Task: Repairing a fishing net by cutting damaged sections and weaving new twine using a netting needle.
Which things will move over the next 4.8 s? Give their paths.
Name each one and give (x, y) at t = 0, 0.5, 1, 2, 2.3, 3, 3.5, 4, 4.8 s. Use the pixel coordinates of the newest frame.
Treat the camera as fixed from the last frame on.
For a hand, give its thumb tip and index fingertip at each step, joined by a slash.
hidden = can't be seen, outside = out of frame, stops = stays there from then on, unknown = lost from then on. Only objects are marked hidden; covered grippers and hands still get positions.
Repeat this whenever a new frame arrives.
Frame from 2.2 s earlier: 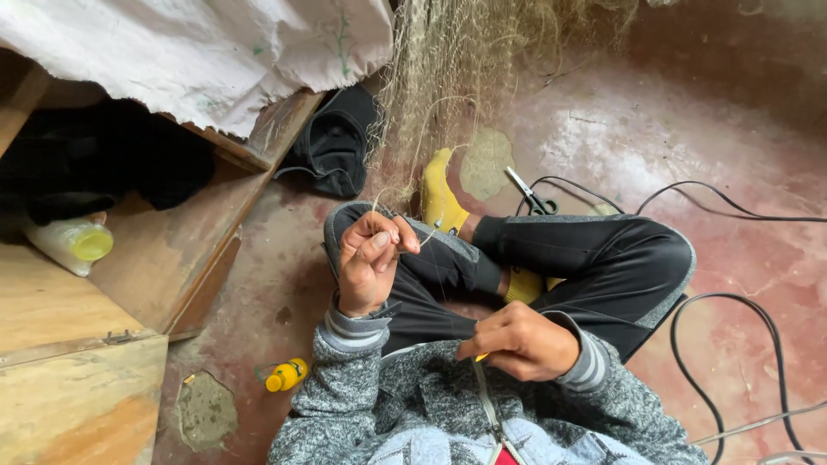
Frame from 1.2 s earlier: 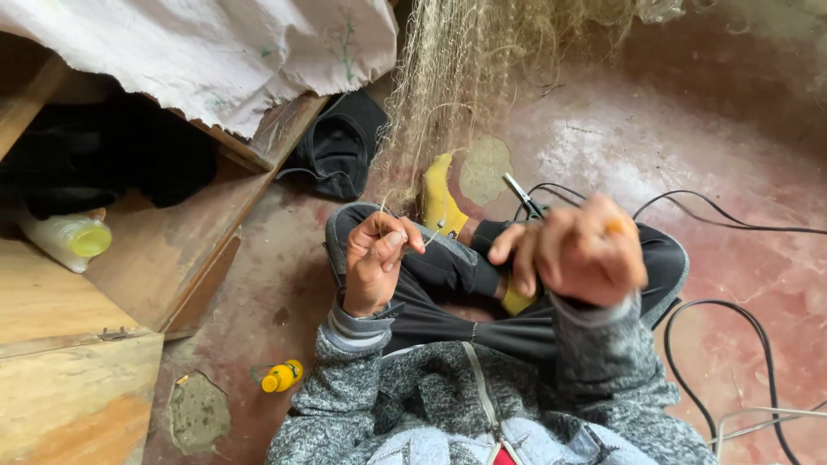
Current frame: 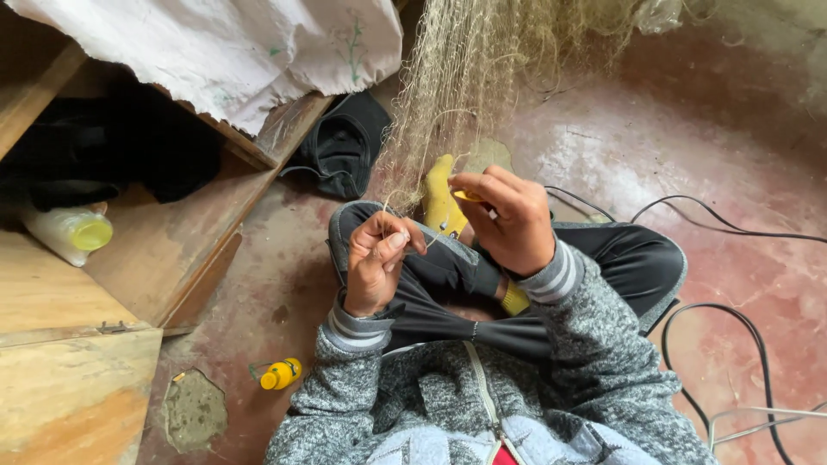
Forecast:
fishing net: (459, 78) (453, 79) (457, 79) (457, 75) (457, 77) (463, 68) (430, 58) (421, 48) (433, 52)
yellow netting needle: (468, 196) (460, 196) (550, 196) (537, 227) (476, 293) (457, 351) (455, 157) (390, 157) (403, 178)
left hand: (402, 236)/(405, 242) (397, 234)/(398, 233) (383, 229)/(391, 233) (355, 236)/(356, 246) (361, 240)/(362, 247) (391, 216)/(392, 202) (353, 186)/(362, 180) (352, 170)/(362, 167) (375, 173)/(382, 170)
right hand: (459, 195)/(448, 188) (445, 187)/(437, 184) (564, 175)/(515, 179) (514, 219)/(504, 214) (470, 295)/(445, 286) (444, 341)/(413, 291) (464, 143)/(458, 150) (388, 155)/(381, 152) (431, 198)/(411, 185)

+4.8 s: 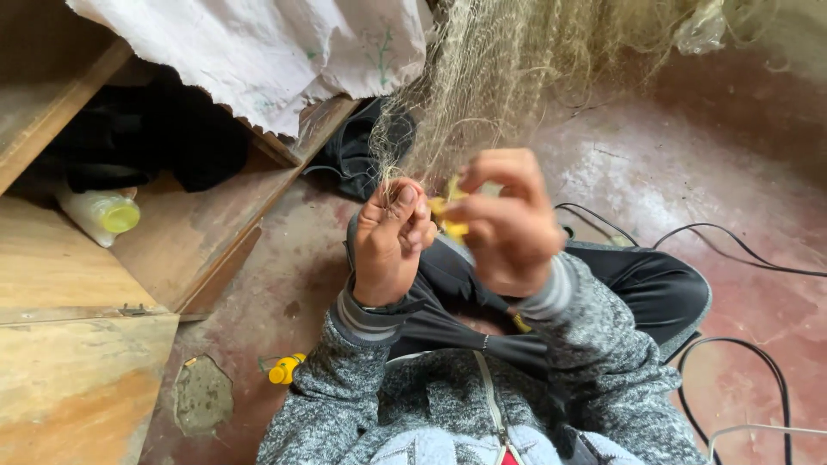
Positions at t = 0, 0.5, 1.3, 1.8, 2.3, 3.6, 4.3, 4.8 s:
fishing net: (478, 75) (483, 76) (481, 80) (484, 78) (489, 78) (500, 82) (494, 85) (502, 91)
yellow netting needle: (442, 207) (445, 207) (461, 194) (458, 205) (464, 204) (591, 252) (564, 255) (638, 238)
left hand: (408, 191)/(416, 187) (409, 191)/(419, 191) (410, 200)/(418, 200) (417, 204)/(424, 202) (414, 206)/(423, 201) (411, 209)/(418, 214) (408, 204)/(418, 194) (406, 199)/(420, 198)
right hand: (471, 231)/(449, 213) (464, 199)/(454, 198) (448, 188)/(442, 188) (439, 209)/(439, 202) (460, 205)/(463, 189) (601, 262)/(599, 240) (532, 254)/(512, 252) (659, 234)/(645, 251)

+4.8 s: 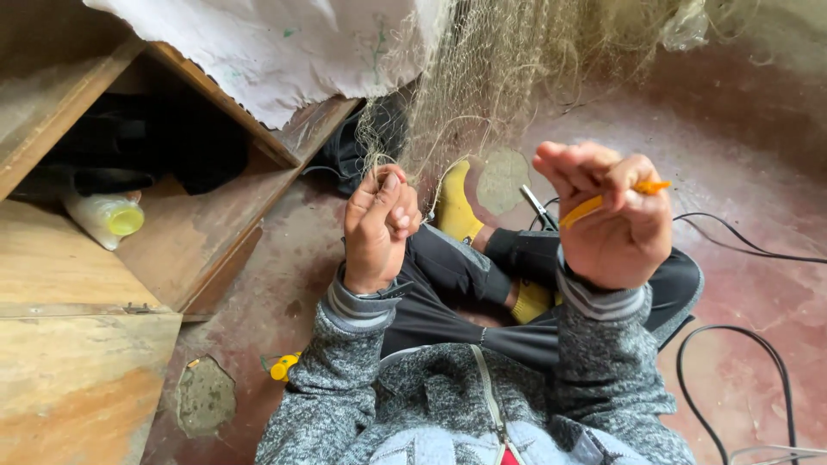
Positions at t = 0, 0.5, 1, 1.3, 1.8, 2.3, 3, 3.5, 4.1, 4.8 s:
fishing net: (481, 71) (479, 75) (474, 75) (467, 80) (465, 79) (463, 77) (473, 75) (473, 75) (475, 73) (454, 43)
yellow netting needle: (610, 200) (474, 181) (449, 194) (434, 211) (458, 206) (438, 238) (442, 238) (446, 238) (505, 200) hidden
left hand: (394, 178)/(407, 177) (390, 176)/(401, 176) (391, 179)/(402, 180) (387, 181)/(398, 181) (380, 182)/(391, 182) (383, 183)/(394, 182) (431, 173)/(434, 173) (427, 173)/(430, 175) (387, 179)/(403, 188) (378, 169)/(391, 181)
right hand: (628, 194)/(618, 212) (446, 187)/(446, 154) (441, 199)/(424, 182) (433, 213)/(403, 193) (456, 207)/(436, 199) (439, 234)/(415, 231) (448, 235)/(431, 237) (449, 235)/(427, 234) (489, 198)/(472, 183) (513, 331)/(546, 337)

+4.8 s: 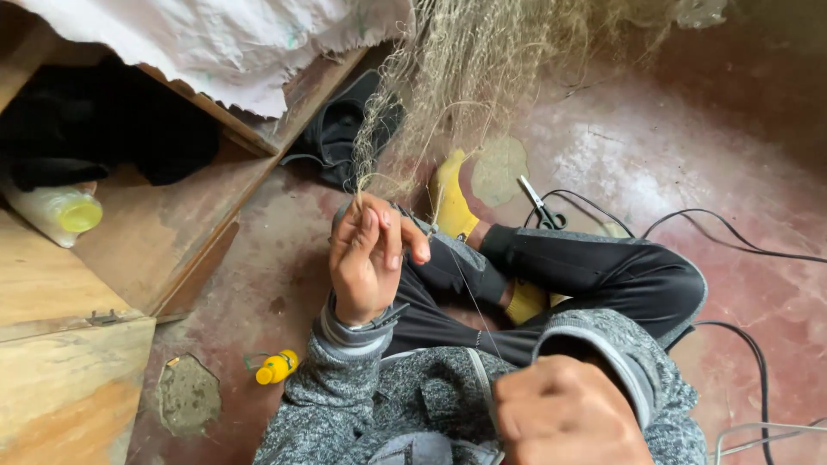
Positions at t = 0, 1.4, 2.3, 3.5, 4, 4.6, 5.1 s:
fishing net: (465, 65) (505, 45) (490, 61) (487, 59) (493, 51) (489, 43) (514, 35)
black-handled scissors: (540, 207) (540, 207) (542, 201) (469, 182) (474, 183) (540, 188) (555, 198)
left hand: (372, 215)/(387, 227) (411, 178)/(428, 187) (406, 192)/(423, 201) (411, 178)/(424, 186) (410, 180)/(423, 186) (381, 170)/(392, 172) (400, 186)/(408, 175)
right hand: outside/(579, 459) (583, 241)/(586, 218) (549, 225)/(544, 208) (475, 199)/(472, 170) (484, 201)/(477, 176) (545, 204)/(550, 199) (511, 183)/(484, 186)

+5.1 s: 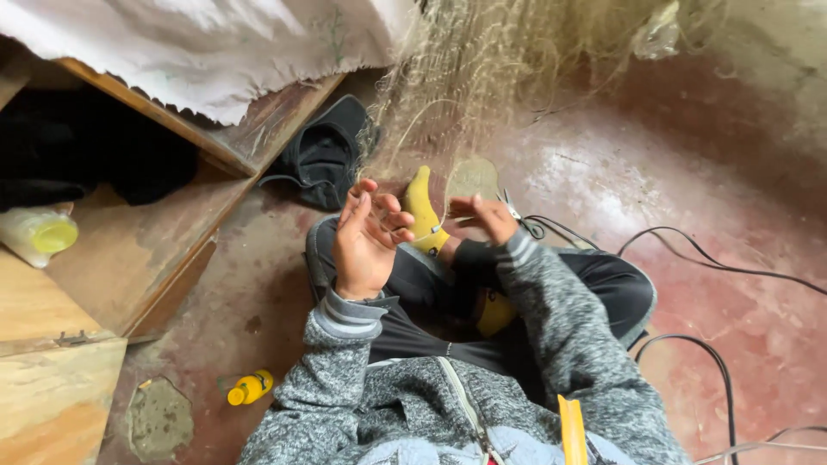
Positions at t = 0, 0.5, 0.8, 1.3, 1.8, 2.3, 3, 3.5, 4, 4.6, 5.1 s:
fishing net: (465, 62) (483, 84) (514, 49) outside outside (528, 1) (528, 23) (526, 12) (534, 15) (539, 6) outside
left hand: (365, 197)/(372, 187) (322, 204)/(328, 194) (346, 165)/(352, 160) (403, 130)/(401, 125) (436, 90)/(459, 88) (401, 106)/(421, 110) (383, 113)/(409, 122) (362, 109)/(386, 113) (380, 110)/(383, 109) (375, 104)/(389, 109) (375, 109)/(393, 118)
right hand: (476, 196)/(453, 200) (599, 176)/(590, 152) (631, 181)/(618, 160) (550, 173)/(558, 136) (522, 130)/(515, 102) (600, 136)/(584, 124) (588, 153)/(579, 139) (602, 153)/(588, 139) (621, 166)/(634, 145) (635, 167)/(633, 143) (578, 185)/(579, 166)

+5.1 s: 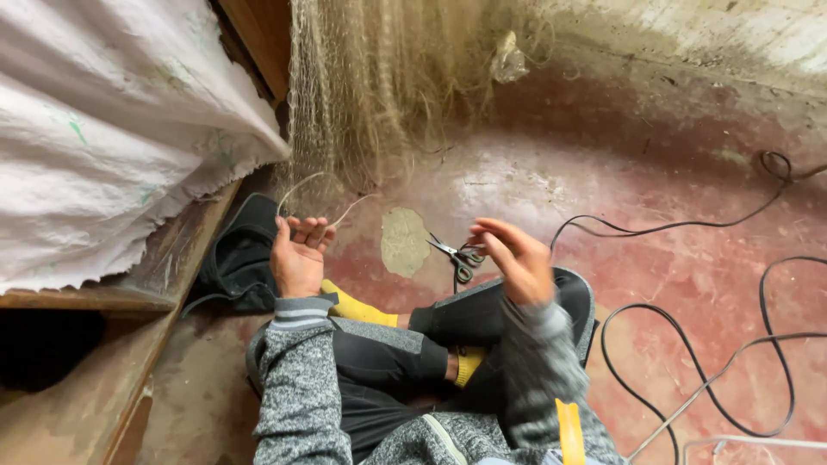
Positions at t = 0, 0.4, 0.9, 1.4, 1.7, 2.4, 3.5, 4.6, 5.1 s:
fishing net: (377, 78) (380, 96) (377, 107) (362, 110) (385, 112) (400, 114) (407, 114) (370, 123) (376, 129)
yellow netting needle: (570, 431) outside (456, 425) (427, 395) stops
left hand: (276, 219)/(297, 221) (294, 217)/(312, 220) (298, 226)/(315, 224) (234, 269)/(253, 268) (244, 267)/(263, 258) (331, 293)/(369, 295) (298, 304)/(308, 298) (285, 321)/(296, 339) (287, 327)/(293, 306)
right hand: (484, 238)/(479, 220) (536, 446)/(522, 437) (418, 230)/(385, 254) (497, 209)/(483, 188) (490, 236)/(481, 213) (495, 224)/(469, 202) (556, 211)/(547, 205) (483, 216)/(466, 229) (473, 228)/(474, 243)

